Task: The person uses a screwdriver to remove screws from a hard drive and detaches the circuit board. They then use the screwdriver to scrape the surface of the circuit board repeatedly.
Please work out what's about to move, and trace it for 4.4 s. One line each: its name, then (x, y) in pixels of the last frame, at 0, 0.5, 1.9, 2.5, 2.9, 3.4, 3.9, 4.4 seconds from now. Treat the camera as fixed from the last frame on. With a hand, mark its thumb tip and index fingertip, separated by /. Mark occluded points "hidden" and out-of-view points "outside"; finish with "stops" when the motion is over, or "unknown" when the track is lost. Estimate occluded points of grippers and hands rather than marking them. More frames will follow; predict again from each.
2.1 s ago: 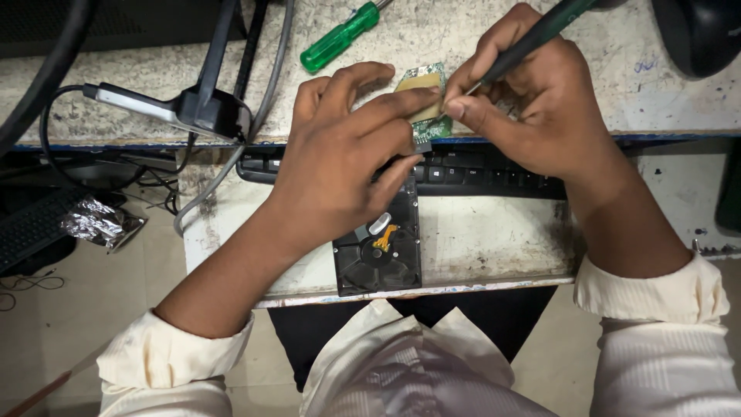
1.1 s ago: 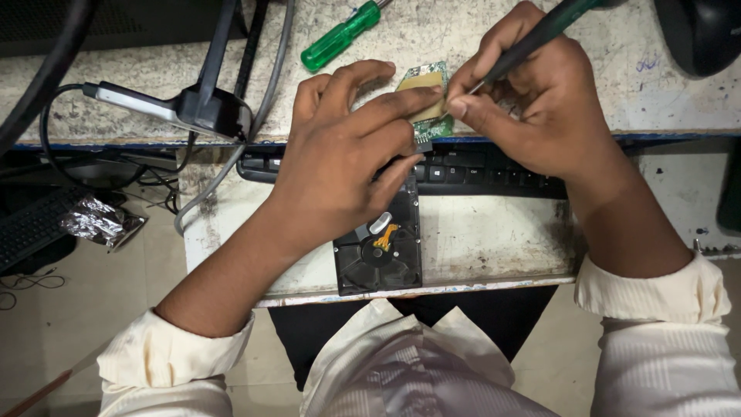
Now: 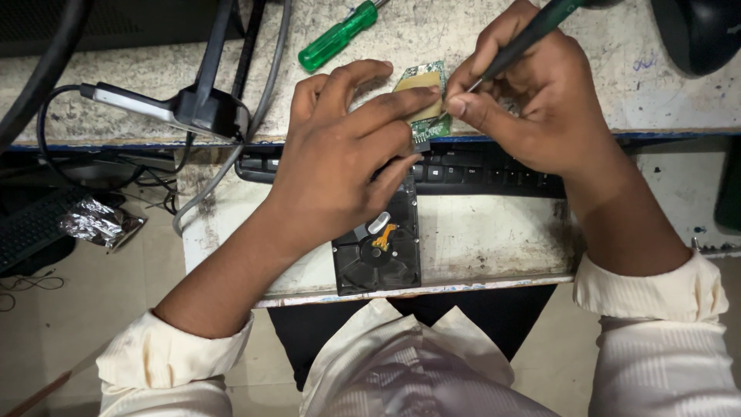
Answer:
black-handled precision screwdriver: (524, 39) (527, 38) (526, 41) (543, 26) (528, 47) (503, 66) (483, 50) (478, 69)
left hand: (411, 163)/(401, 149) (412, 163)/(404, 149) (413, 165)/(403, 151) (413, 165)/(403, 148) (414, 165)/(402, 145) (417, 166)/(405, 143) (406, 163)/(407, 137) (400, 164)/(412, 127)
right hand: (458, 98)/(483, 70) (460, 95)/(487, 66) (458, 98)/(483, 75) (475, 74)/(487, 55) (464, 87)/(455, 92) (439, 102)/(446, 102) (444, 101)/(443, 97) (452, 105)/(441, 107)

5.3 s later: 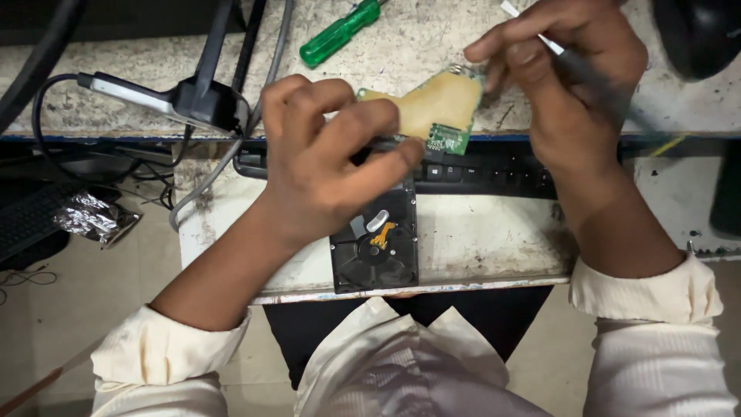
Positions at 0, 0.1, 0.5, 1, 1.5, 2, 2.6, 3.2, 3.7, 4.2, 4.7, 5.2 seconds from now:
green circuit board with yellow pad: (426, 111) (416, 108) (404, 105) (387, 117) (400, 159) (397, 152) (398, 159) (393, 162) (394, 162) (395, 164) stops
black-handled precision screwdriver: (596, 83) (539, 125) (496, 185) (491, 201) (588, 148) (585, 148) (550, 76) (552, 87) (555, 75) (560, 139) (557, 99) (543, 88)
left hand: (406, 158)/(412, 149) (403, 154)/(410, 141) (393, 114)/(404, 76) (372, 155)/(407, 41) (401, 140)/(426, 117) (406, 131)/(420, 111) (412, 135)/(412, 143) (411, 132)/(416, 135) (408, 135)/(413, 141) (410, 137)/(411, 150) (418, 150)/(408, 161) (410, 146)/(401, 168)
right hand: (522, 51)/(510, 38) (502, 63)/(483, 56) (457, 128)/(453, 119) (449, 160)/(427, 132) (492, 131)/(453, 103) (483, 145)/(451, 106) (456, 121)/(480, 109) (446, 137)/(484, 117) (457, 127)/(491, 101) (445, 169)/(438, 144) (436, 136)/(454, 129) (440, 148)/(446, 101)

